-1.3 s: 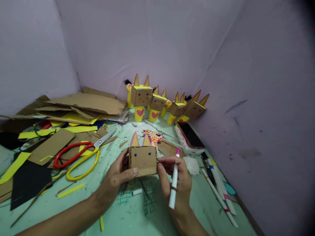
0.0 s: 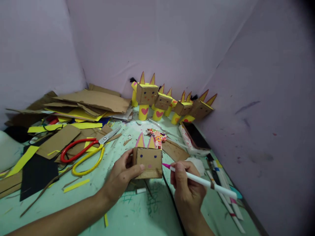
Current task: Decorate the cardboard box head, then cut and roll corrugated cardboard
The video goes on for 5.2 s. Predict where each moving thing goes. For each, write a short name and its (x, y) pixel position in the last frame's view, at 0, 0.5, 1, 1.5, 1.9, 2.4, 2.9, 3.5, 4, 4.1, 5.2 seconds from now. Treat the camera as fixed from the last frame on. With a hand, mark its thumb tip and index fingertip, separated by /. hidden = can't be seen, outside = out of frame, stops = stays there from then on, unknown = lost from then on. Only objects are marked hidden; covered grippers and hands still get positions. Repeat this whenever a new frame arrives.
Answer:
white marker with pink tip: (201, 181) (191, 174) stops
right hand: (177, 164)/(171, 170) (168, 164)/(165, 169) (167, 164)/(165, 170) (167, 163)/(164, 169) (167, 164)/(164, 169) (166, 164)/(164, 170) (167, 165)/(164, 170) (166, 164)/(163, 171) (166, 165)/(161, 171) (166, 165)/(162, 170) (166, 163)/(164, 170)

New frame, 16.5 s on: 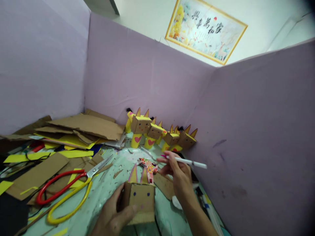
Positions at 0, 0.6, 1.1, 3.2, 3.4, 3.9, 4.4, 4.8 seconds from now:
white marker with pink tip: (185, 161) (189, 211) (175, 209) (181, 224) (173, 223) (173, 219) stops
left hand: (136, 198)/(135, 179) (140, 197)/(136, 180) (140, 200)/(138, 182) (137, 204)/(135, 182) stops
right hand: (170, 153)/(164, 153) (168, 198)/(164, 206) (153, 196)/(150, 203) (157, 205)/(155, 215) (150, 206)/(150, 214) (150, 203)/(149, 212) stops

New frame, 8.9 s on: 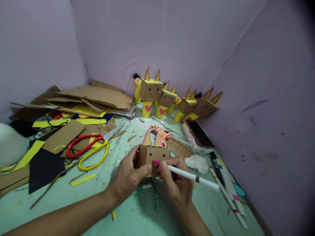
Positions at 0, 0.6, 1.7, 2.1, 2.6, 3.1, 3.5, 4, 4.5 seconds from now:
white marker with pink tip: (187, 174) (186, 175) (212, 179) (204, 176) (205, 177) (199, 176) (197, 175) stops
right hand: (162, 161)/(161, 168) (161, 162)/(161, 168) (185, 161)/(183, 169) (178, 161)/(177, 168) (180, 162)/(178, 169) (175, 162)/(174, 168) stops

